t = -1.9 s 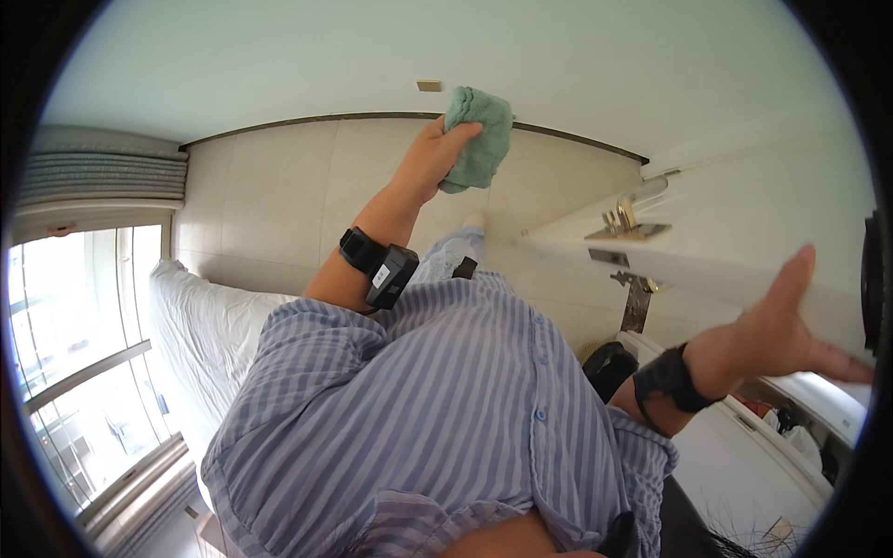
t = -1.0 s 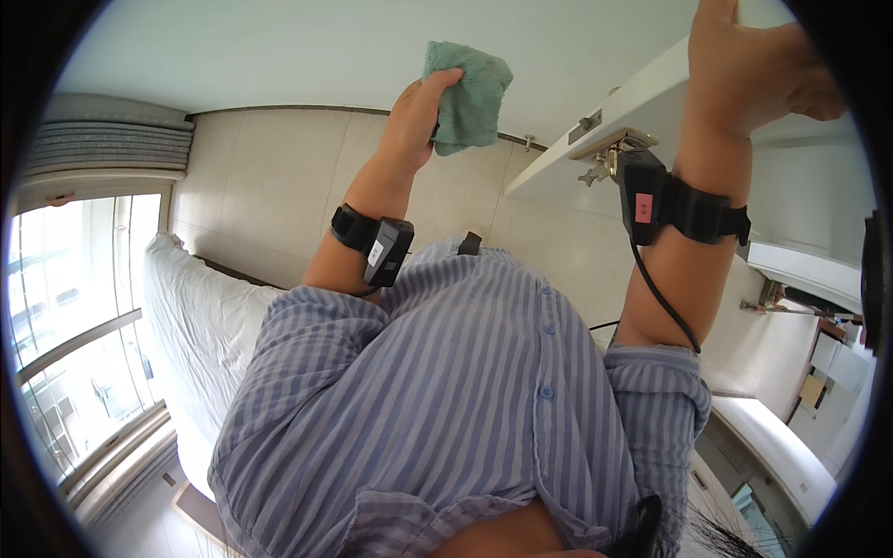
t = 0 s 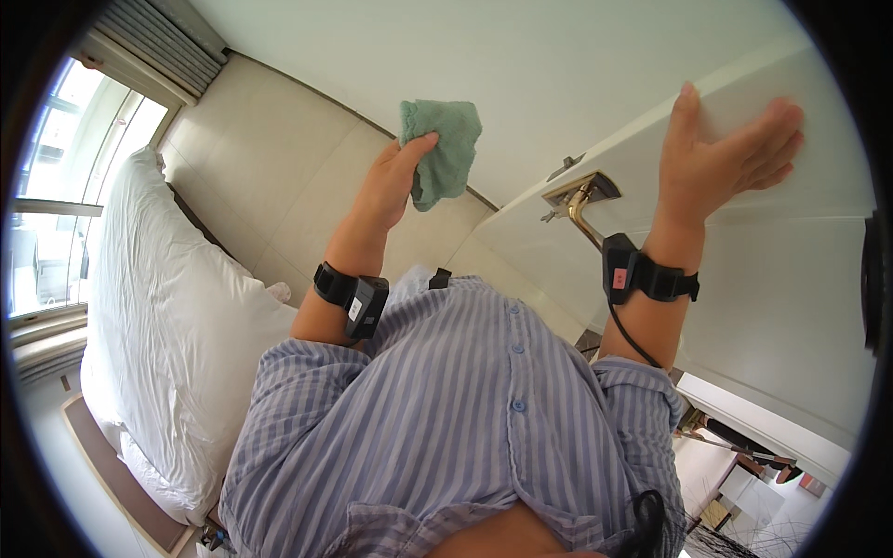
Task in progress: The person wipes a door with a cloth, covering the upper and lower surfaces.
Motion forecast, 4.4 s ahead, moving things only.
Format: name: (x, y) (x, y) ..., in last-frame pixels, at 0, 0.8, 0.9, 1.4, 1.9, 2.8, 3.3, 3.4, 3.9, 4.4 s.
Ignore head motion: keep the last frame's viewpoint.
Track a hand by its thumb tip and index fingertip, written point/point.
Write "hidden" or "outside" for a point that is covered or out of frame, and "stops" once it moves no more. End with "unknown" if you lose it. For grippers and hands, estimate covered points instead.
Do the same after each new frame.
green cloth: (442, 151) (588, 137) (600, 120) (689, 156) hidden (742, 83) (800, 91) (775, 112) (748, 165) hidden
white door with metal handle: (719, 230) (750, 258) (747, 261) (769, 244) (761, 234) (768, 218) (763, 210) (762, 215) (766, 228) (763, 237)
left hand: (430, 131)/(446, 129) (600, 112)/(594, 128) (612, 96)/(605, 117) (691, 136)/(692, 156) unknown
right hand: (679, 84)/(770, 92) (697, 165)/(725, 139) (699, 162)/(726, 136) (679, 175)/(707, 138) unknown

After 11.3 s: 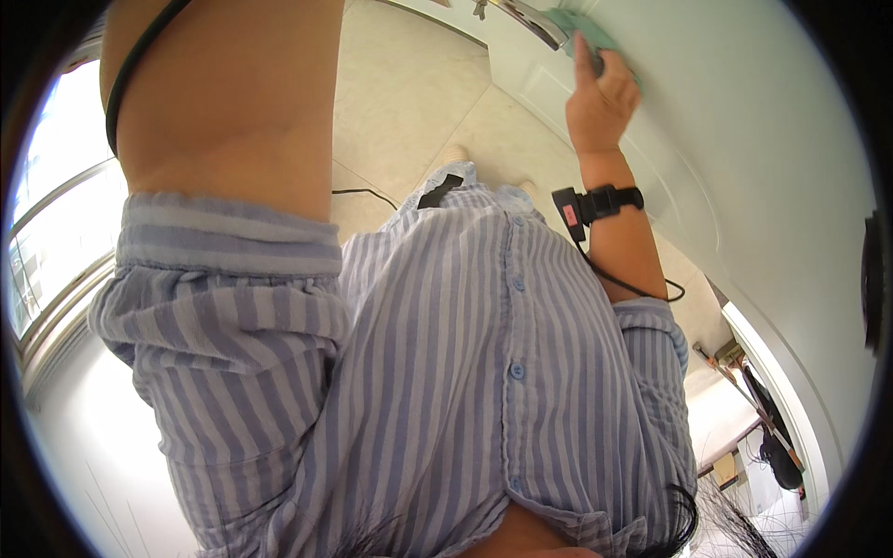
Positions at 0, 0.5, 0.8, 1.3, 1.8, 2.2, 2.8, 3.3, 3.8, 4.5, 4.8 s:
green cloth: (586, 39) (557, 78) (631, 134) (644, 133) (608, 100) (546, 69) (548, 76) (558, 94) (712, 260) (667, 203) (597, 132)
right hand: (585, 70)/(579, 43) (561, 96)/(552, 78) (638, 155)/(627, 131) (637, 147)/(640, 126) (599, 123)/(602, 110) (543, 85)/(531, 71) (551, 91)/(538, 76) (571, 111)/(560, 98) (698, 251)/(710, 264) (652, 194)/(670, 208) (587, 137)/(594, 128)

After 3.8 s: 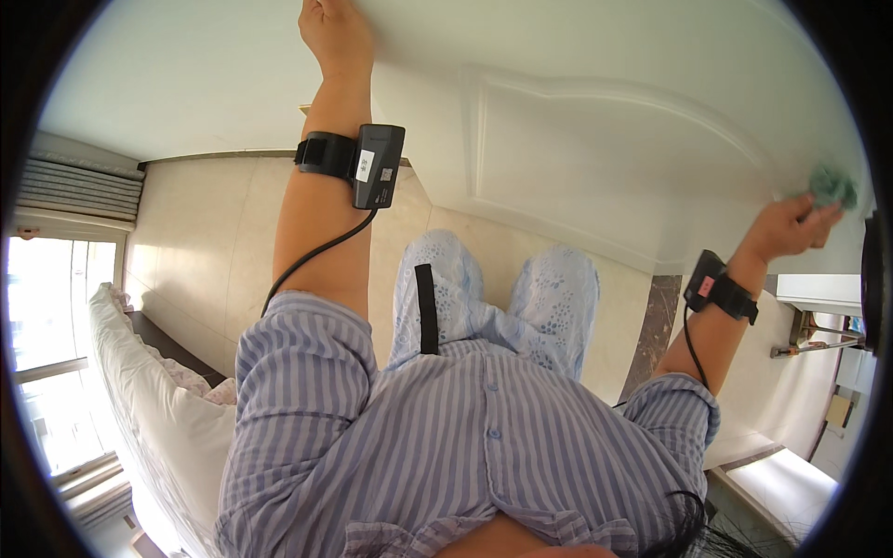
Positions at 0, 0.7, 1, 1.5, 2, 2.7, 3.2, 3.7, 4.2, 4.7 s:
green cloth: (832, 187) (741, 142) (558, 88) (563, 117) (743, 213) (634, 141) (378, 94) (412, 154) (436, 98) (449, 178)
left hand: outside outside outside outside (184, 47)/(210, 18) (281, 66)/(326, 51) (301, 57)/(363, 38) (345, 46)/(350, 42) (340, 46)/(342, 44) (363, 92)/(361, 82)
right hand: (810, 194)/(832, 197) (711, 147)/(748, 151) (546, 115)/(548, 83) (569, 136)/(544, 113) (717, 212)/(740, 200) (584, 146)/(600, 145) (394, 107)/(381, 87) (419, 168)/(402, 155) (448, 117)/(428, 100) (458, 189)/(443, 180)

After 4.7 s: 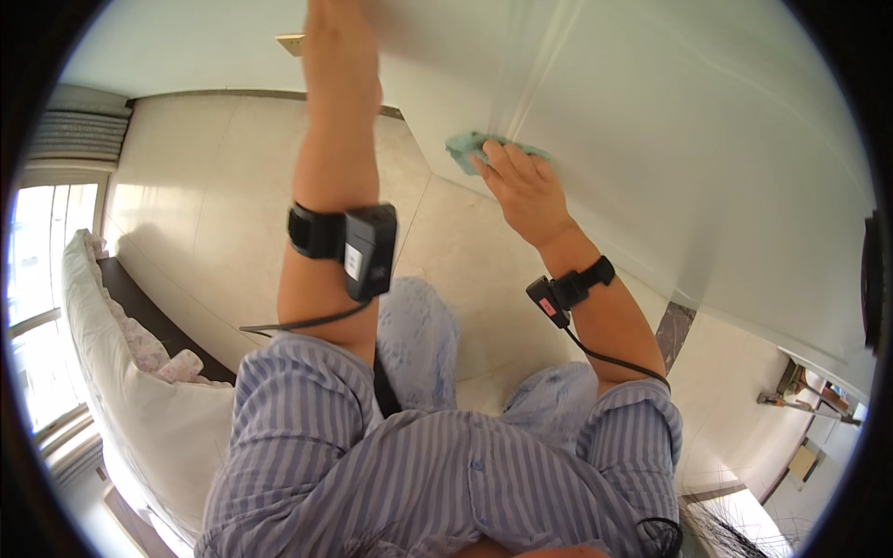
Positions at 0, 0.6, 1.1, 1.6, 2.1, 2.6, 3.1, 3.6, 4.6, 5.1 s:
green cloth: (488, 152) (574, 155) (574, 189) (726, 233) (583, 235) (639, 261) (540, 205) (630, 261) (586, 247) (639, 278)
right hand: (500, 173)/(477, 154) (579, 167)/(565, 149) (582, 207)/(570, 191) (723, 238)/(726, 226) (591, 247)/(577, 234) (644, 275)/(637, 258) (542, 228)/(531, 208) (637, 278)/(629, 260) (587, 243)/(596, 243) (632, 283)/(642, 283)

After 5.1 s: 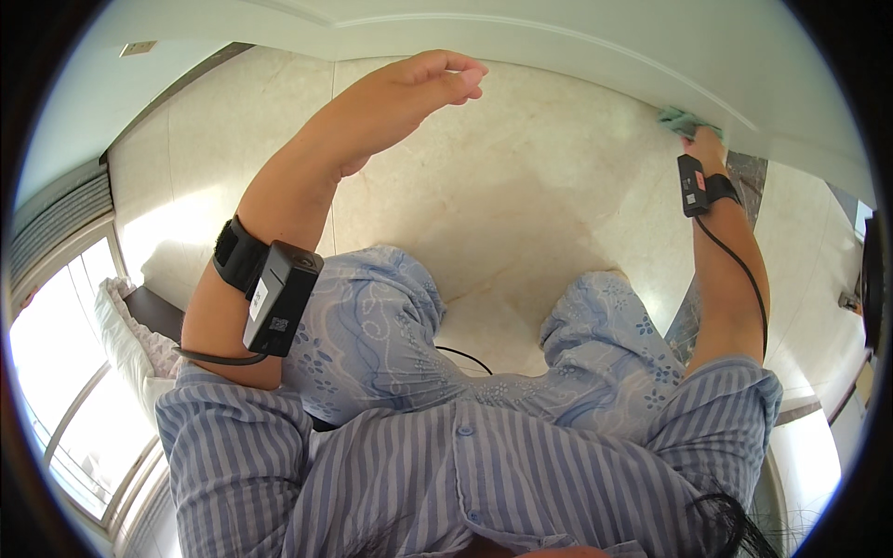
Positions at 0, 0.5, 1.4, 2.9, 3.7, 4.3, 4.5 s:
green cloth: (687, 123) (609, 89) (523, 59) (500, 42) (310, 35) (214, 40) (192, 40)
left hand: (471, 76)/(477, 74) (489, 76)/(492, 78) (472, 79)/(480, 77) (487, 27)/(485, 23) (297, 33)/(291, 33) (206, 32)/(192, 35) (161, 32)/(140, 35)
right hand: (679, 130)/(693, 131) (611, 99)/(623, 97) (513, 56)/(533, 49) (637, 61)/(626, 54) (659, 73)/(648, 68) (646, 71)/(636, 68) (647, 72)/(636, 69)

